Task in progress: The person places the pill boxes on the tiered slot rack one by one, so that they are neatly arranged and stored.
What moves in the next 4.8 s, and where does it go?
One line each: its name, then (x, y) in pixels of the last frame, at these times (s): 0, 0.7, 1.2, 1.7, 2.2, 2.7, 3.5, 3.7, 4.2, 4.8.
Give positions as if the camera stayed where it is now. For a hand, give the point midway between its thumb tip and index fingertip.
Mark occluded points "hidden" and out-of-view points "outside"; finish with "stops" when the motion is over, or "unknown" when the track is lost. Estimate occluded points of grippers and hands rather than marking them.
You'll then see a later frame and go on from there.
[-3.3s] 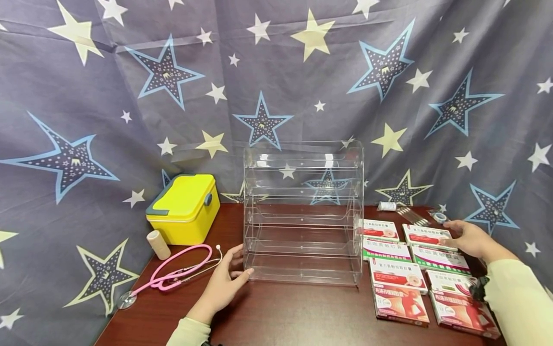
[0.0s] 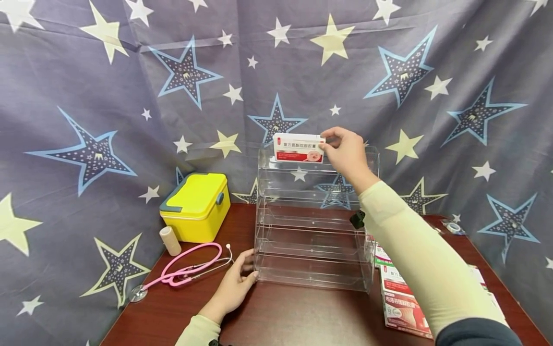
red and white pill box: (299, 148) (287, 154) stops
red and white pill box: (390, 237) (390, 237) (390, 237) (390, 237) (390, 237) (391, 237) (392, 233) (392, 233) (401, 212) (423, 120)
right hand: (315, 141) (301, 145) (302, 145) (375, 149) (398, 224) (394, 235) (397, 234) (397, 233) (413, 211) (443, 132)

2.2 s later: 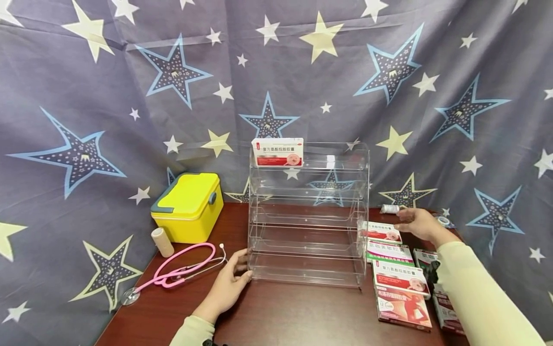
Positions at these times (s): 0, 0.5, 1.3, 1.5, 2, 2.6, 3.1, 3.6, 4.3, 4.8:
red and white pill box: (381, 232) (382, 232) (383, 229) (383, 229) (392, 208) (411, 117) (354, 118) (341, 146) (338, 154) (338, 154)
right hand: (389, 220) (385, 231) (388, 229) (388, 229) (403, 206) (430, 128) (374, 120) (359, 137) (356, 142) (356, 142)

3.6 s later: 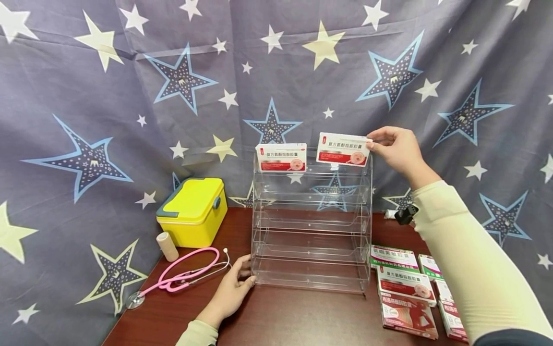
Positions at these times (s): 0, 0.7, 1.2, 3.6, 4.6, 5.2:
white, purple and green pill box: (430, 266) (430, 266) (430, 266) (450, 264) (347, 166) (292, 176)
right hand: (361, 141) (358, 147) (359, 147) (457, 259) (367, 167) (306, 172)

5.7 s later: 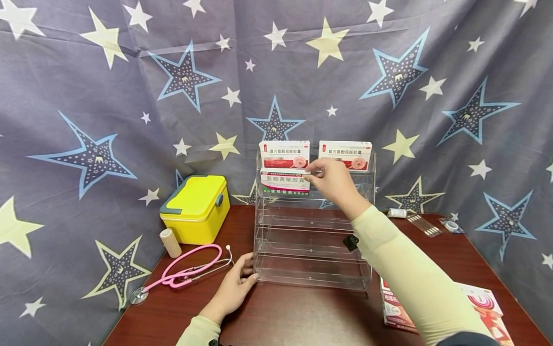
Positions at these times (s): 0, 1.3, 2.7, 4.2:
white, purple and green pill box: hidden hidden (396, 257) (413, 226)
right hand: (299, 175) (302, 177) (402, 254) (426, 227)

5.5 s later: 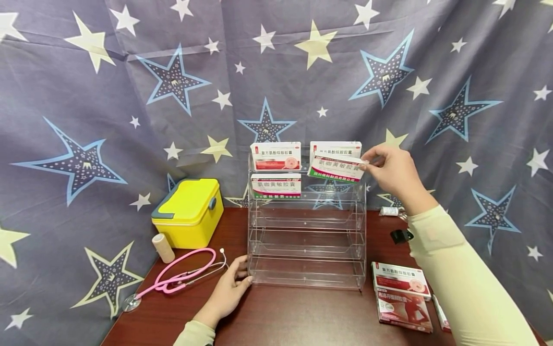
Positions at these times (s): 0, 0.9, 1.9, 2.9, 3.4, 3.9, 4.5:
white, purple and green pill box: (337, 168) (334, 183) stops
right hand: (356, 163) (349, 172) (348, 177) (428, 244) (454, 282) (458, 288) (466, 278)

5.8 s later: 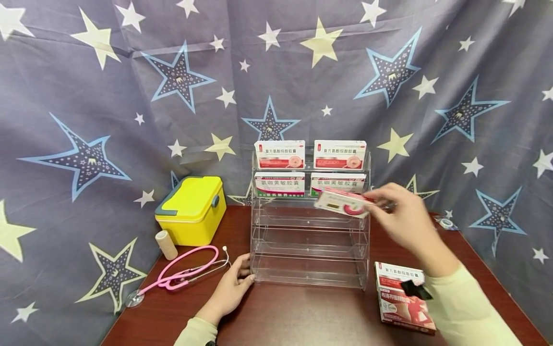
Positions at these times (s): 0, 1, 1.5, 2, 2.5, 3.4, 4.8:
white pill box with pink arcs: (343, 203) (278, 216) stops
red and white pill box: (400, 278) (400, 278) (400, 278) (400, 278) (400, 278) (406, 281) (411, 271)
right hand: (359, 201) (286, 209) (288, 210) (353, 222) (404, 258) (407, 272) (415, 267)

